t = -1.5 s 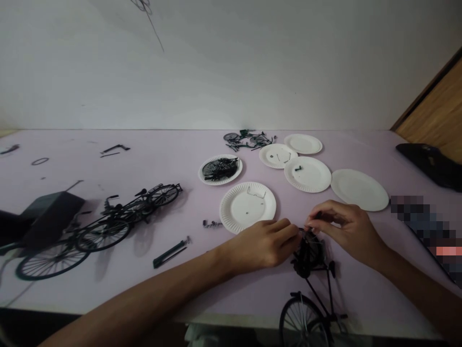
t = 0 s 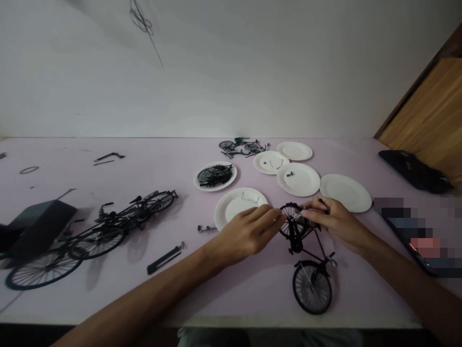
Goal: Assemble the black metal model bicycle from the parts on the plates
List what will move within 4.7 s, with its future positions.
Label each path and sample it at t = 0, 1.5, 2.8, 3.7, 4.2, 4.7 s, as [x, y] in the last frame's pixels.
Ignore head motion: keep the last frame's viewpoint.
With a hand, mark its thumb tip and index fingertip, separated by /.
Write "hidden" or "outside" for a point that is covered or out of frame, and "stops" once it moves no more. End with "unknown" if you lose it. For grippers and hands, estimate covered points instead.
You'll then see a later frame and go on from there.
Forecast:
black model bicycle: [306, 251] [304, 278] [294, 268] [300, 271] [307, 273] [309, 272]
short black stick tool: [323, 204] [313, 219] [315, 218] stops
left hand: [275, 227]/[285, 220] [284, 237]/[296, 236] [281, 232]/[282, 233] [285, 227]/[280, 233] [289, 230]/[282, 238] [289, 232]/[282, 241]
right hand: [302, 212]/[322, 213] [291, 238]/[313, 228] [289, 231]/[305, 229] [292, 224]/[315, 225] stops

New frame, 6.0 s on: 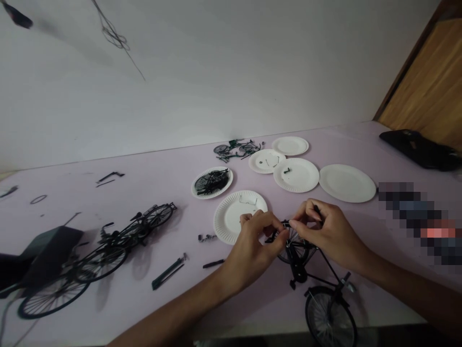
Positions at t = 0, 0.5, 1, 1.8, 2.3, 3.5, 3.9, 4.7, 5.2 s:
black model bicycle: [310, 271] [311, 272] [300, 261] [297, 241] [289, 216] [266, 206] [272, 208] stops
short black stick tool: [318, 212] [319, 212] [317, 208] hidden hidden [305, 209] [310, 210] stops
left hand: [286, 232]/[281, 241] [286, 228]/[279, 234] [280, 218]/[280, 219] [278, 222]/[277, 211] [282, 241]/[285, 227] [281, 236]/[285, 237] [285, 237]/[288, 238] [287, 238]/[286, 238] [289, 238]/[287, 240]
right hand: [294, 223]/[318, 222] [294, 223]/[319, 222] [292, 224]/[317, 222] [303, 220]/[340, 221] [310, 218]/[349, 242] [286, 223]/[314, 220] stops

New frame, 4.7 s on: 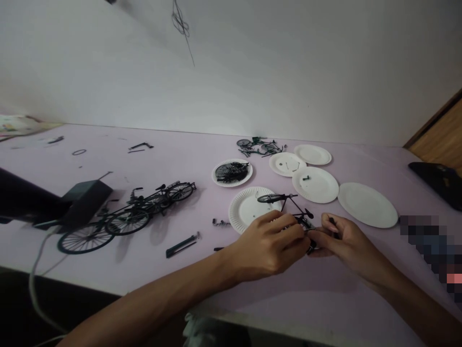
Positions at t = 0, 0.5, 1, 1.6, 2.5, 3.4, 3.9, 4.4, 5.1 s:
black model bicycle: [292, 210] [291, 212] [294, 212] [290, 213] [288, 210] [300, 194] [297, 203] [305, 212] [308, 221]
short black stick tool: [333, 223] [330, 225] [334, 224] [333, 224] [336, 222] [347, 220] [342, 220] [352, 216] [358, 219]
left hand: [306, 243]/[304, 243] [308, 244]/[305, 245] [302, 242]/[307, 246] [307, 247]/[307, 250] [310, 255]/[313, 249] [285, 204]/[280, 186] [304, 232]/[297, 213] [294, 228]/[292, 197] [248, 190]/[246, 189]
right hand: [309, 226]/[334, 233] [307, 229]/[333, 234] [309, 229]/[333, 235] [308, 235]/[333, 235] [313, 230]/[337, 234] [318, 232]/[347, 229] [311, 231]/[339, 228] [320, 225]/[348, 223] [326, 225]/[355, 223]

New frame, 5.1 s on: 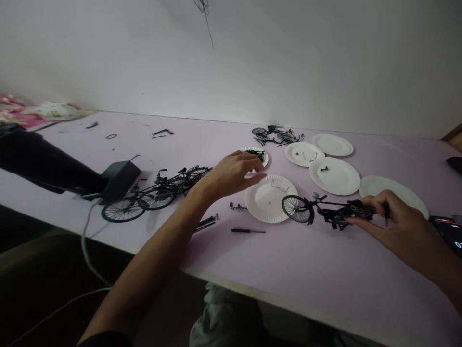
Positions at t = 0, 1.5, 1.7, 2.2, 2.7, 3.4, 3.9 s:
black model bicycle: [328, 211] [322, 229] [322, 229] [322, 229] [322, 229] [320, 229] [339, 204]
small handlebar piece with black grips: [238, 206] [238, 208] [235, 208] [237, 205] [298, 179] [271, 181] [269, 184]
short black stick tool: [386, 212] [363, 209] [355, 209] [346, 207] [355, 207] [344, 201] hidden
left hand: [267, 176]/[264, 175] [237, 210]/[239, 206] [234, 209]/[236, 207] [236, 216]/[238, 209] [293, 185]/[299, 180] [271, 184]/[273, 183] [268, 182]/[269, 186]
right hand: [348, 217]/[381, 216] [354, 210]/[356, 210] [349, 211]/[350, 210] [353, 209]/[354, 208] [363, 198]/[363, 197] [346, 235]/[341, 222] [361, 210]/[368, 207]

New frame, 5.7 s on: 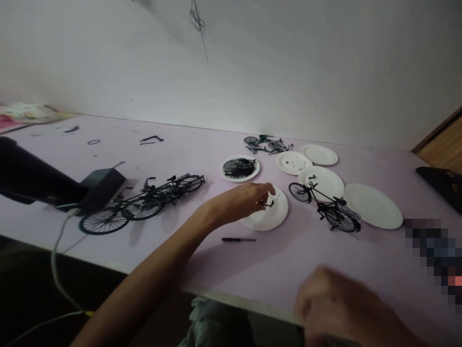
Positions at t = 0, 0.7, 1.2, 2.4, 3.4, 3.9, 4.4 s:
small handlebar piece with black grips: [267, 203] [289, 240] [290, 242] [291, 242] [293, 241] [295, 248] [296, 249]
left hand: [263, 208]/[273, 199] [263, 196]/[267, 194] [256, 209]/[260, 205] [267, 192]/[271, 193] [284, 240]/[281, 247] [286, 240]/[280, 250] [288, 242]/[282, 250]

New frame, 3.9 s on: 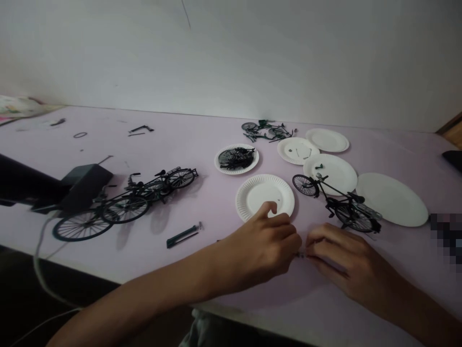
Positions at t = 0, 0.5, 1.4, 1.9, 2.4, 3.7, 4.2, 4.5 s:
small handlebar piece with black grips: [302, 254] [303, 253] [302, 245] [310, 241] [314, 232] [313, 237] stops
thin bent silver wire: hidden hidden hidden [298, 228] [306, 219] [313, 222] [308, 222] [307, 223]
left hand: [292, 246]/[285, 257] [293, 246]/[287, 255] [302, 250]/[307, 246] [314, 246]/[307, 237] [311, 229]/[316, 229] [320, 227]/[309, 238] [319, 228]/[308, 227] [319, 229]/[307, 225]
right hand: [312, 255]/[307, 264] [316, 248]/[313, 265] [322, 247]/[307, 247] [330, 247]/[321, 246] [343, 244]/[321, 240] [313, 248]/[311, 239] stops

